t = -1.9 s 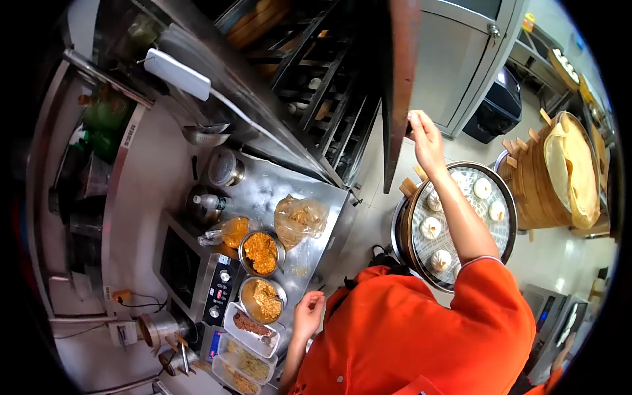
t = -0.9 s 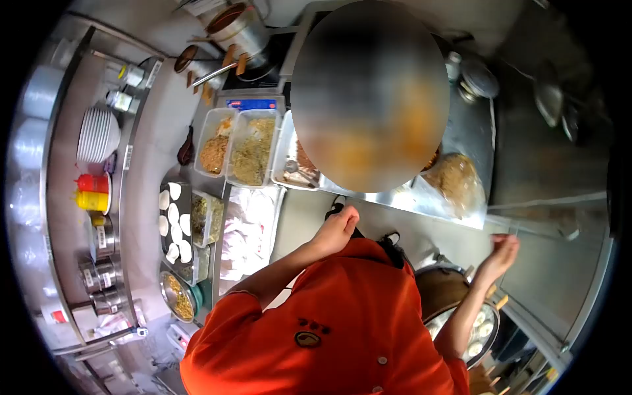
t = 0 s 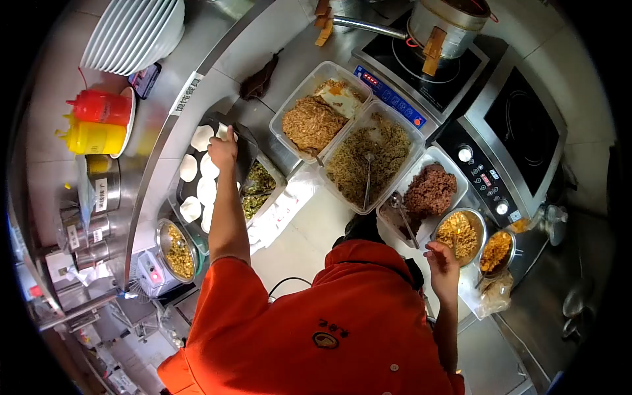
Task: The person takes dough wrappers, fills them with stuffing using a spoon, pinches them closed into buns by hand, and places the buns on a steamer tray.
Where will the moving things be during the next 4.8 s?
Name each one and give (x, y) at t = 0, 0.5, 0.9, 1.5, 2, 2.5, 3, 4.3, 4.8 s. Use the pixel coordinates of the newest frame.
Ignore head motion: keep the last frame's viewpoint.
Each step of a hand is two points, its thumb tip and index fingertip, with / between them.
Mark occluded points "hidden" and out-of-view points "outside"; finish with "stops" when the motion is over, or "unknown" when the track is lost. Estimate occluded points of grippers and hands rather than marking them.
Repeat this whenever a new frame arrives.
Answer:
white dough wrapper / bun: (225, 133) (202, 139) (251, 158) (488, 349) (481, 391) outside outside outside outside
left hand: (232, 128)/(217, 140) (208, 139)/(210, 141) (244, 157)/(233, 146) (454, 309)/(463, 295) (471, 330)/(474, 324) (434, 366)/(438, 361) (432, 381)/(437, 374) (430, 375)/(433, 370) (427, 379)/(433, 370)
right hand: (430, 253)/(431, 246) (417, 251)/(417, 244) (411, 255)/(411, 244) (473, 323)/(473, 316) (462, 340)/(460, 337) (427, 380)/(427, 377) (424, 391)/(422, 385) (426, 378)/(426, 373) (423, 382)/(422, 377)

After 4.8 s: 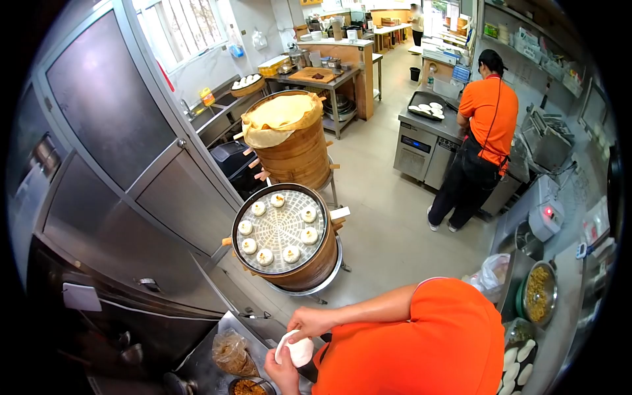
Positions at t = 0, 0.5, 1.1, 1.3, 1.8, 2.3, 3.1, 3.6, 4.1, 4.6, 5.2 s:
white dough wrapper / bun: (295, 349) (303, 352) (302, 353) (302, 353) (270, 354) (272, 388) outside outside outside (271, 394) outside
metal spoon: (257, 383) (257, 383) (257, 383) (257, 383) (257, 383) (257, 383) (257, 383) (257, 383) (239, 387) (231, 390) (237, 387)
left hand: (290, 347)/(284, 346) (292, 352)/(289, 350) (290, 354)/(288, 352) (295, 354)/(288, 351) (265, 366)/(261, 354) (265, 391)/(264, 387) outside outside outside outside/(261, 394) outside
right hand: (293, 343)/(294, 339) (295, 345)/(294, 342) (297, 349)/(295, 343) (299, 351)/(298, 346) (273, 353)/(269, 349) (268, 383)/(269, 379) outside outside (235, 384)/(238, 381) (227, 383)/(229, 382) (233, 384)/(236, 380)

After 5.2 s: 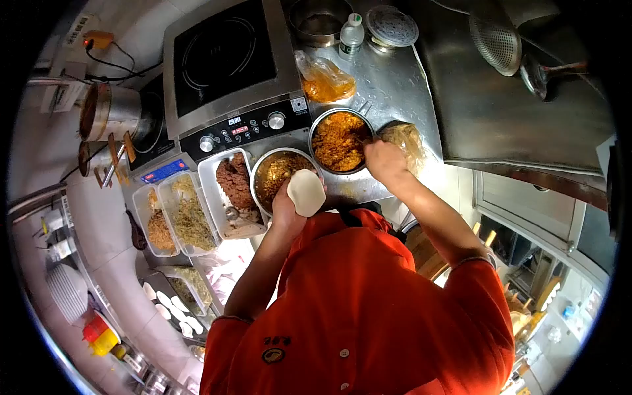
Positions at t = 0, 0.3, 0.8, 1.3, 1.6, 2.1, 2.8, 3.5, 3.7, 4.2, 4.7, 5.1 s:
white dough wrapper / bun: (306, 193) (300, 196) (301, 185) (284, 173) (311, 145) (324, 140) (327, 145) (333, 146) (316, 140) (289, 152) (287, 152) (321, 136)
metal spoon: (361, 142) (355, 137) (352, 145) (349, 154) (360, 145) (342, 170) (350, 168) (350, 169) (369, 153) (362, 152) (357, 151) (353, 151)
left hand: (292, 177)/(311, 173) (284, 182)/(300, 176) (286, 175)/(302, 167) (269, 161)/(286, 153) (299, 136)/(311, 128) (300, 124)/(320, 117) (304, 127)/(328, 120) (315, 126)/(335, 122) (301, 129)/(316, 121) (272, 140)/(289, 135) (271, 142)/(286, 134) (309, 124)/(323, 117)
right hand: (373, 154)/(374, 157) (364, 144)/(365, 146) (344, 152)/(345, 155) (358, 161)/(352, 158) (373, 168)/(368, 154) (359, 187)/(347, 184) (376, 185)/(360, 186) (375, 187)/(362, 188) (387, 169)/(374, 165) (358, 158)/(358, 158) (360, 156)/(357, 156) (369, 177)/(367, 163)

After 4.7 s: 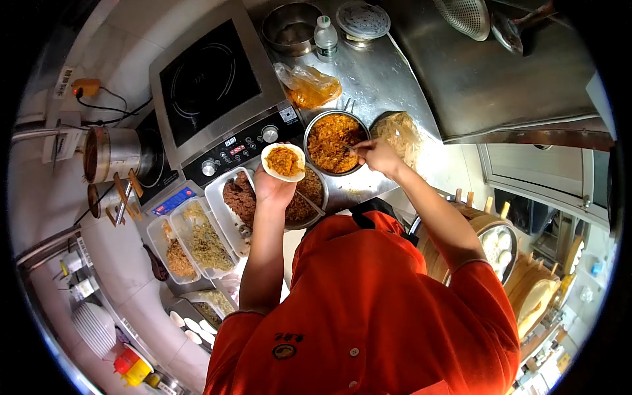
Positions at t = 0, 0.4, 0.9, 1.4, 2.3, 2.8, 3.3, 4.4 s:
white dough wrapper / bun: (283, 162) (313, 140) (310, 148) (305, 147) (285, 172) (313, 147) (309, 155) (293, 189)
metal spoon: (353, 148) (344, 148) (337, 171) (337, 174) (354, 148) (333, 158) (330, 176) (335, 166)
left hand: (267, 155)/(279, 145) (299, 131)/(310, 122) (283, 130)/(301, 124) (283, 134)/(297, 126) (265, 166)/(278, 152) (295, 135)/(305, 127) (285, 139)/(301, 135) (272, 177)/(290, 166)
right hand: (356, 152)/(354, 154) (364, 171)/(359, 157) (357, 183)/(347, 185) (360, 177)/(349, 183) (361, 153)/(358, 155) (358, 182)/(353, 168) (350, 185)/(342, 191) (340, 169)/(341, 164)

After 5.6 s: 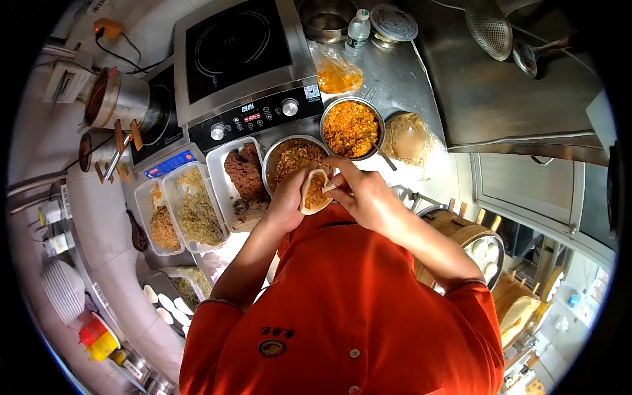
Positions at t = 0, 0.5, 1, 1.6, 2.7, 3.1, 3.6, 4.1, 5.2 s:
white dough wrapper / bun: (316, 191) (311, 192) (303, 186) (295, 187) (301, 192) (315, 190) (332, 189) (292, 177) (329, 144)
left hand: (302, 165)/(322, 167) (299, 165)/(320, 165) (294, 163)/(312, 167) (287, 156)/(307, 166) (289, 157)/(314, 169) (314, 160)/(325, 174) (327, 160)/(340, 181) (276, 163)/(295, 168) (313, 128)/(334, 131)
right hand: (337, 188)/(334, 180) (334, 187)/(332, 183) (326, 187)/(321, 176) (316, 186)/(310, 176) (322, 187)/(318, 180) (334, 189)/(331, 186) (347, 201)/(343, 192) (337, 138)/(336, 135) (341, 151)/(340, 144)

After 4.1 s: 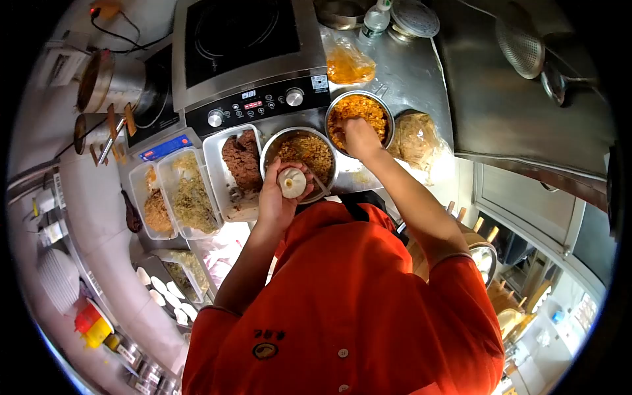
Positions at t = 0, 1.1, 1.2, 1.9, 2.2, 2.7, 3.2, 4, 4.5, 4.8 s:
white dough wrapper / bun: (291, 183) (336, 157) (338, 159) (394, 191) (474, 283) (465, 310) (501, 308) hidden hidden hidden
left hand: (275, 160)/(296, 167) (319, 129)/(341, 134) (319, 131)/(341, 136) (337, 137)/(373, 147) (441, 200)/(447, 218) (455, 238)/(448, 249) (429, 217)/(424, 223) (171, 225)/(173, 229) (173, 302)/(172, 307) (180, 316)/(186, 324)
right hand: (343, 134)/(342, 130) (348, 160)/(347, 152) (347, 160)/(350, 152) (368, 198)/(376, 168) (439, 261)/(460, 250) (460, 305)/(465, 309) (455, 259)/(459, 250) (312, 185)/(303, 173) (235, 248)/(229, 242) (212, 271)/(207, 266)

